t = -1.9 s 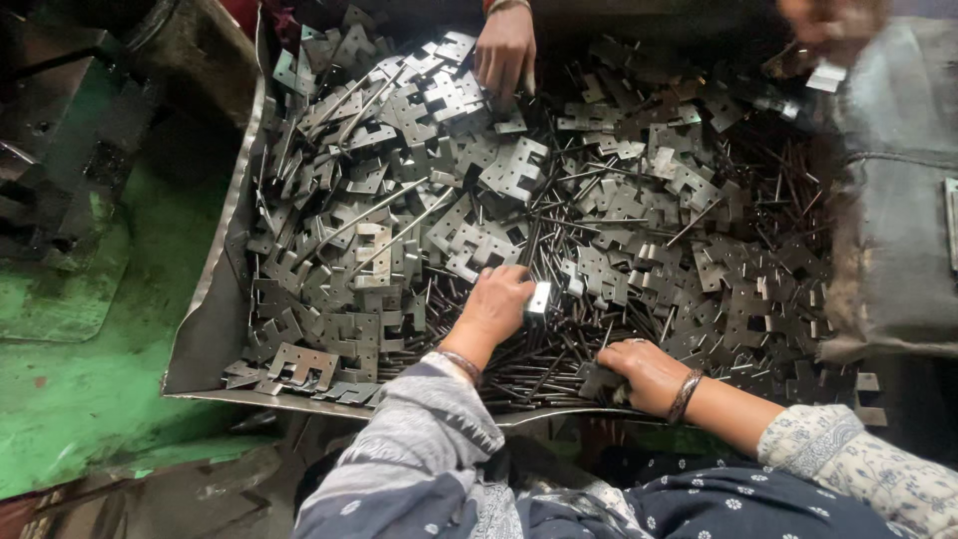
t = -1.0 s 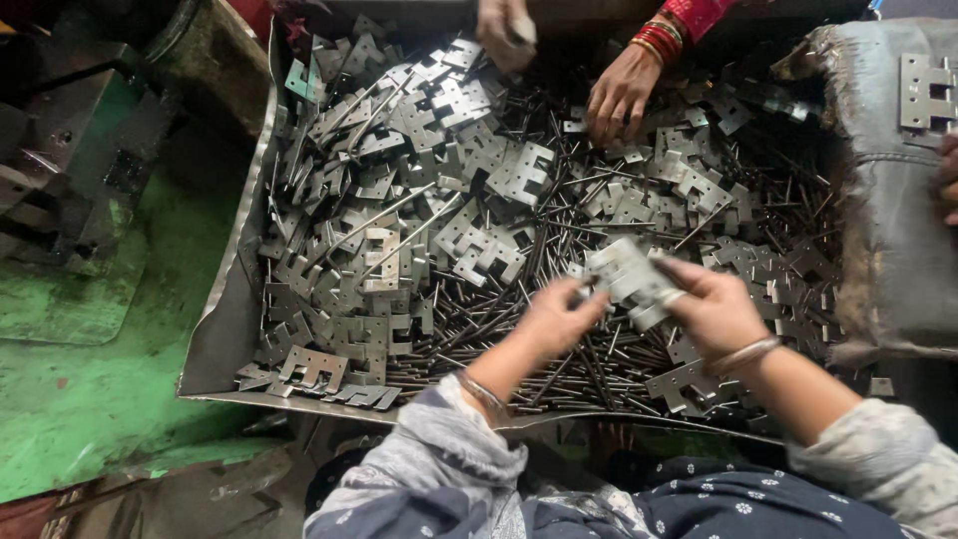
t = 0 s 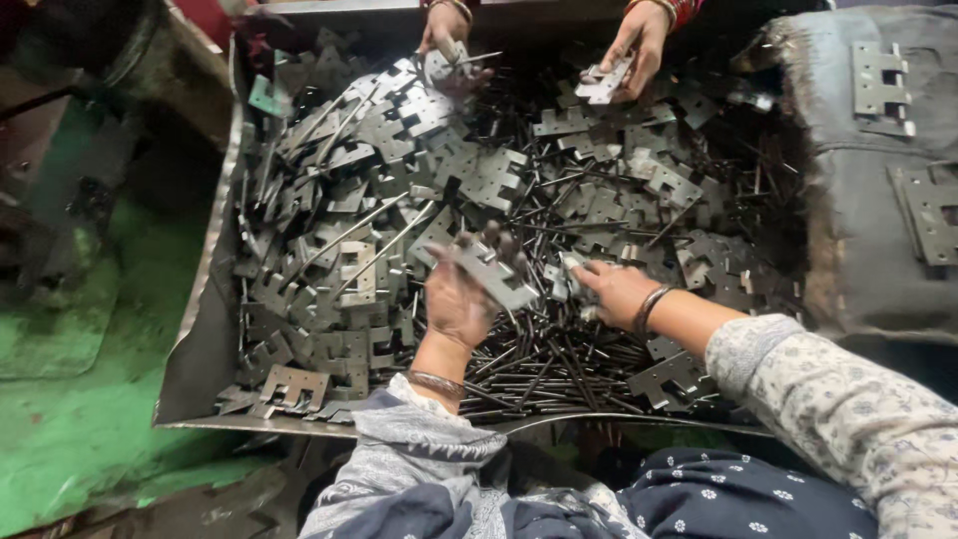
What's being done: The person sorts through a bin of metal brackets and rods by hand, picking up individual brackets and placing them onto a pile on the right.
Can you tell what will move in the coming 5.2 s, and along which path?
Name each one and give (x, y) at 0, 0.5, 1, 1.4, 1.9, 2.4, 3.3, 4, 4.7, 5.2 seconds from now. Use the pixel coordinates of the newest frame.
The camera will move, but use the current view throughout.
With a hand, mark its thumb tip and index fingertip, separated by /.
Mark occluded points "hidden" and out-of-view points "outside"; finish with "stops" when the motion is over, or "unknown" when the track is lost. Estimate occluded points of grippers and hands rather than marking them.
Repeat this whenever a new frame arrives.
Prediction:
notched steel hinge plate: (491, 274) (501, 321) (522, 324) (677, 245) (949, 222) (949, 222) (949, 222) (949, 222) (949, 222) hidden
notched steel hinge plate: (578, 284) (637, 269) (570, 291) (698, 288) outside hidden hidden hidden hidden hidden
notched steel hinge plate: hidden hidden hidden hidden (492, 250) (406, 263) (550, 300) outside outside hidden
notched steel hinge plate: hidden hidden hidden hidden hidden (598, 293) (584, 285) outside hidden hidden
notched steel hinge plate: hidden hidden hidden hidden hidden (492, 259) (492, 259) (508, 249) (501, 234) (496, 306)
left hand: (489, 245)/(496, 232) (503, 314)/(511, 307) (512, 283)/(543, 273) (506, 277)/(481, 267) (487, 274)/(480, 267) (431, 281)/(416, 250) (542, 271)/(558, 261) (513, 271)/(485, 257) (490, 262)/(482, 247) (485, 317)/(498, 294)
right hand: (596, 311)/(571, 262) (650, 272)/(646, 259) (602, 309)/(573, 273) (713, 263)/(698, 244) (826, 216)/(834, 214) (606, 308)/(588, 296) (605, 255)/(607, 198) outside (646, 296)/(653, 280) (703, 271)/(689, 259)

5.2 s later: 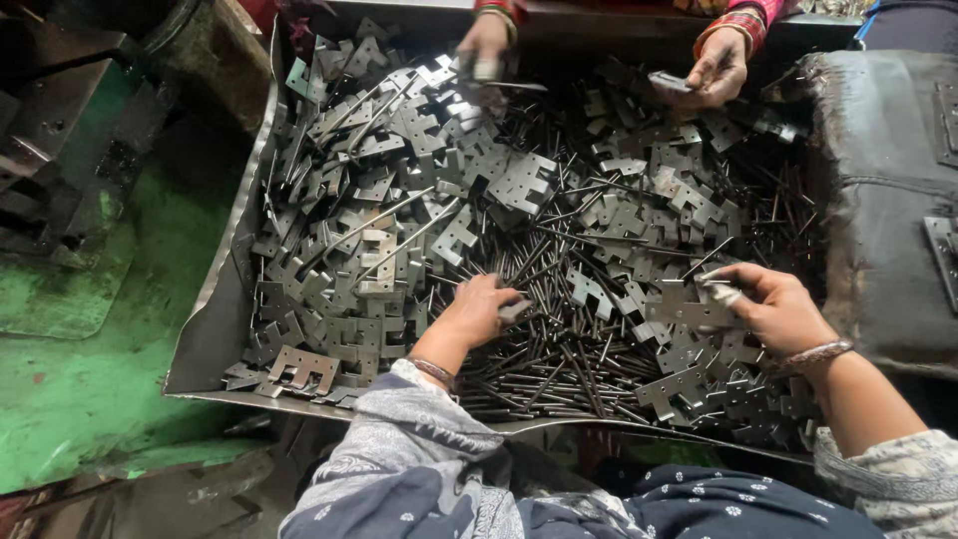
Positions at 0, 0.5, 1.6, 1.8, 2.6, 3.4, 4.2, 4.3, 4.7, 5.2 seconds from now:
notched steel hinge plate: (513, 310) (509, 267) outside outside hidden hidden hidden hidden hidden hidden
notched steel hinge plate: (690, 305) (680, 303) outside outside hidden hidden hidden hidden hidden hidden
notched steel hinge plate: (454, 237) (454, 237) (454, 237) (468, 231) (555, 366) (554, 324) (572, 312) (578, 295) (640, 265) outside
notched steel hinge plate: hidden hidden hidden hidden (638, 314) (592, 303) (571, 333) (582, 302) (662, 284) outside
left hand: (499, 320)/(513, 299) (529, 271)/(527, 270) (469, 257)/(448, 234) (473, 258)/(458, 238) (553, 390)/(538, 366) (580, 350)/(574, 308) (551, 299)/(576, 303) (582, 339)/(566, 300) (400, 333)/(348, 290) (510, 354)/(511, 316)
right hand: (719, 295)/(706, 282) (716, 294)/(711, 269) outside (884, 272)/(883, 257) (663, 328)/(654, 310) (613, 327)/(597, 279) (600, 353)/(562, 298) (604, 325)/(587, 274) (681, 297)/(676, 260) outside

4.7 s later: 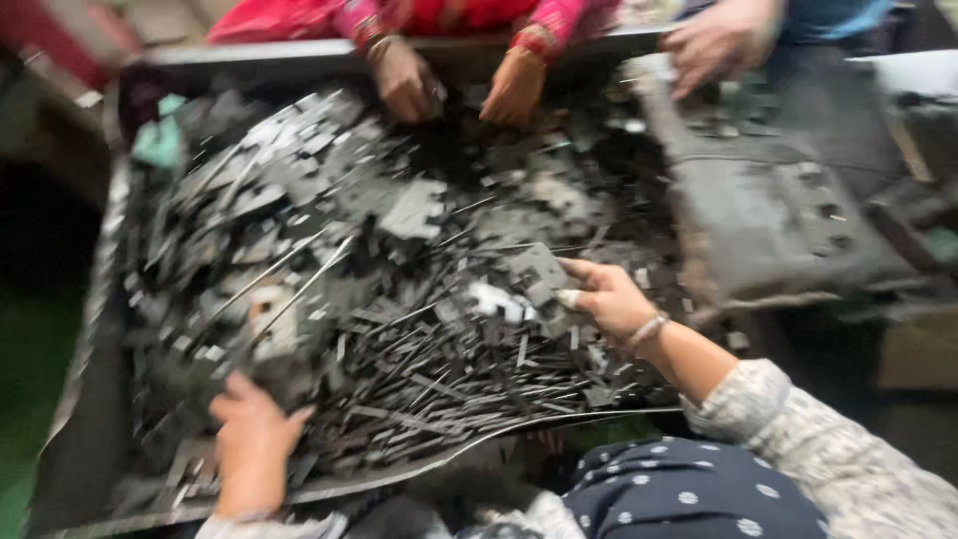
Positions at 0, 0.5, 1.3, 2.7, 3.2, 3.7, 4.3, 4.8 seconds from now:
notched steel hinge plate: (531, 271) (797, 192) hidden hidden hidden hidden hidden hidden
notched steel hinge plate: (548, 287) (812, 199) hidden hidden hidden hidden hidden hidden
notched steel hinge plate: hidden (433, 390) (337, 325) (413, 360) (554, 230) (809, 201) stops
notched steel hinge plate: hidden hidden (604, 309) (523, 308) (574, 253) (826, 203) stops
notched steel hinge plate: hidden hidden hidden hidden hidden (431, 371) (402, 346) (402, 337)
notched steel hinge plate: hidden hidden hidden hidden hidden hidden (565, 304) (577, 276)
left hand: (310, 410)/(237, 383) (424, 399)/(416, 361) (366, 359)/(350, 318) (419, 328)/(430, 320) (464, 370)/(425, 323) (442, 405)/(416, 364) (417, 359)/(429, 324) (427, 308)/(424, 293)
right hand: (566, 295)/(555, 262) (772, 216)/(787, 173) (621, 316)/(599, 297) (542, 323)/(539, 251) (591, 265)/(582, 239) (630, 271)/(615, 254) (582, 307)/(561, 292) (576, 267)/(576, 237)

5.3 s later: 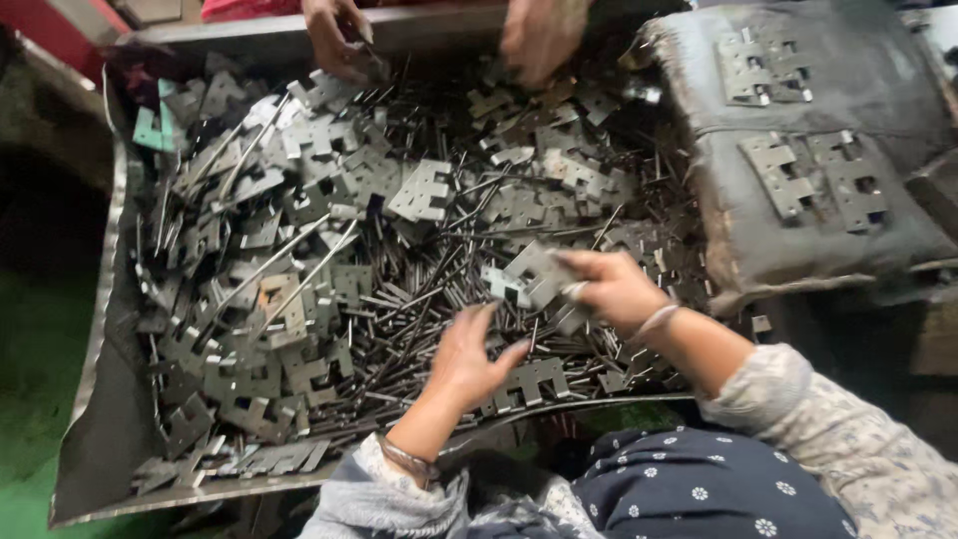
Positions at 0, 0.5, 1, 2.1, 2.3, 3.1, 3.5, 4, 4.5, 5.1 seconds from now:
notched steel hinge plate: (536, 275) (918, 147) hidden (893, 162) (893, 162) hidden hidden hidden hidden hidden
notched steel hinge plate: (563, 302) (932, 155) hidden hidden hidden hidden hidden hidden hidden hidden
notched steel hinge plate: (476, 354) (461, 339) (369, 312) (489, 285) (561, 242) (903, 129) stops
notched steel hinge plate: hidden hidden (624, 340) (509, 297) (588, 274) (929, 155) stops
notched steel hinge plate: (530, 383) (530, 383) (530, 383) (530, 383) (530, 383) (474, 295) (477, 314) (472, 323) (485, 334) (510, 293)
notched steel hinge plate: hidden hidden hidden hidden hidden (574, 281) (565, 294) (586, 274) (513, 296) (527, 309)
left hand: (525, 347)/(496, 309) (475, 361)/(458, 328) (336, 294)/(358, 268) (476, 285)/(523, 279) (530, 338)/(516, 303) (461, 328)/(455, 307) (500, 330)/(491, 297) (493, 332)/(493, 329) (476, 318)/(494, 295) (381, 440)/(345, 428)
right hand: (574, 295)/(553, 255) (926, 160)/outside (650, 356)/(623, 338) (531, 334)/(497, 308) (597, 257)/(580, 226) (644, 259)/(629, 247) (581, 324)/(569, 271) (612, 264)/(606, 252) (557, 283)/(533, 251) (559, 312)/(543, 293)

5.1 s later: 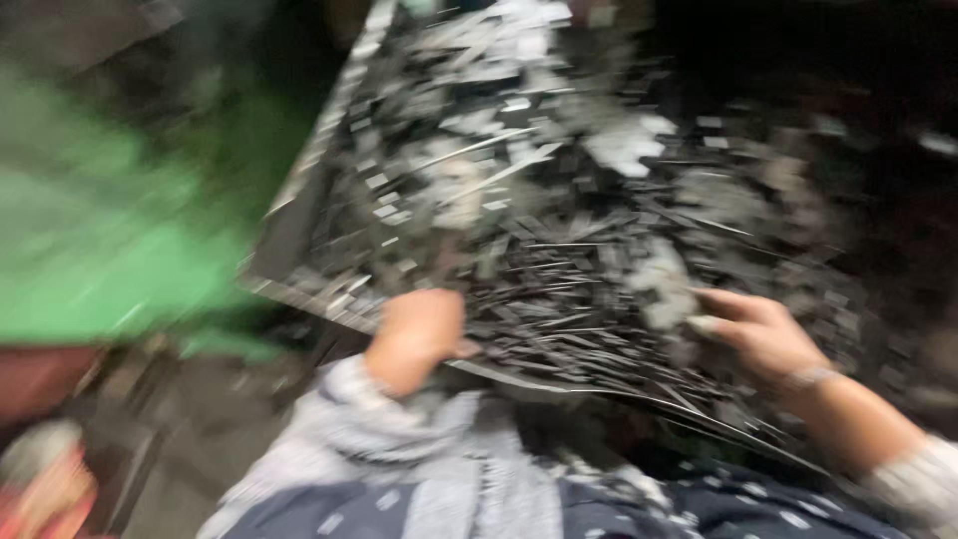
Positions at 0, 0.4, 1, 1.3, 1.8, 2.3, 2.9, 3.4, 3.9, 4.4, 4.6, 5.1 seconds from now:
bent metal rod tongs: (482, 162) (482, 162) (482, 162) (482, 162) (482, 162) (482, 162) (482, 162) (482, 162) (493, 175) (515, 207) (519, 205) (526, 301)
notched steel hinge plate: (659, 281) (720, 269) outside outside hidden hidden hidden hidden hidden hidden hidden hidden
notched steel hinge plate: (674, 302) (747, 316) outside outside hidden hidden hidden hidden hidden hidden hidden hidden
notched steel hinge plate: hidden hidden (609, 296) (606, 230) (586, 356) (575, 361) (460, 315) (344, 266) (366, 267) (372, 261) (357, 249) (348, 256)
left hand: (470, 355)/(441, 330) (411, 288)/(409, 285) (591, 297)/(612, 287) (594, 217)/(598, 208) (576, 367)/(569, 352) (562, 379)/(561, 360) (458, 325)/(461, 300) (340, 284)/(336, 268) (371, 278)/(357, 262) (377, 277)/(362, 260) (365, 269)/(351, 255) (355, 267)/(340, 256)
right hand: (697, 322)/(684, 297) (742, 307)/(727, 279) outside (772, 346)/(767, 309) (786, 410)/(764, 365) (801, 393)/(780, 381) (811, 409)/(802, 397) (805, 331)/(782, 315) (569, 213)/(551, 174) (542, 203)/(544, 194) (560, 231)/(547, 209) (570, 342)/(513, 274)

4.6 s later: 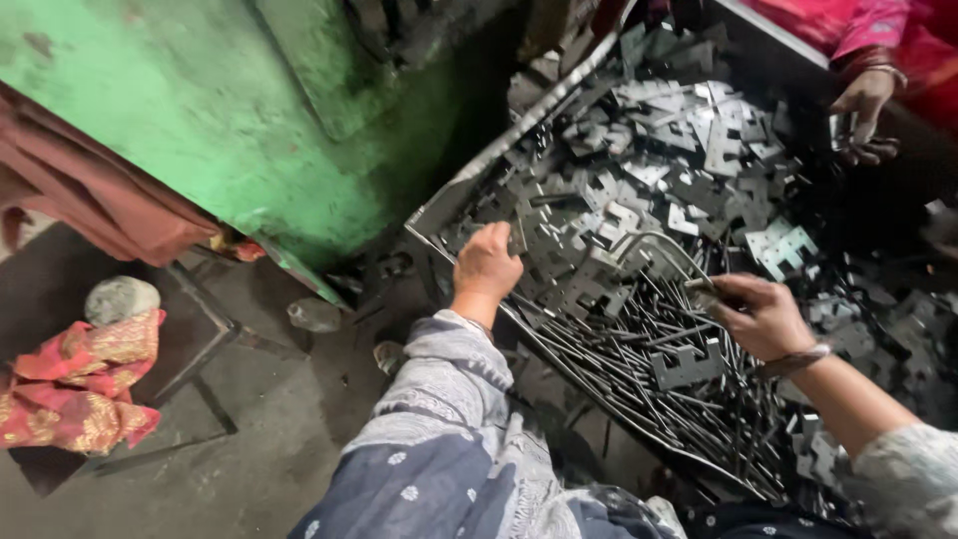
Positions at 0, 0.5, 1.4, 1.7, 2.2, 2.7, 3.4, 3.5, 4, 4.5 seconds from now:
bent metal rod tongs: (671, 265) (651, 353) (694, 349) (716, 358) (793, 391) (731, 441) (792, 402) (772, 376) (602, 345) (590, 329)
right hand: (710, 304)/(704, 280) (697, 408)/(658, 322) (690, 359)/(653, 321) (726, 360)/(682, 323) (826, 417)/(780, 344) (754, 454)/(711, 379) (823, 442)/(794, 357) (829, 436)/(804, 341) (619, 371)/(631, 346) (643, 364)/(628, 322)

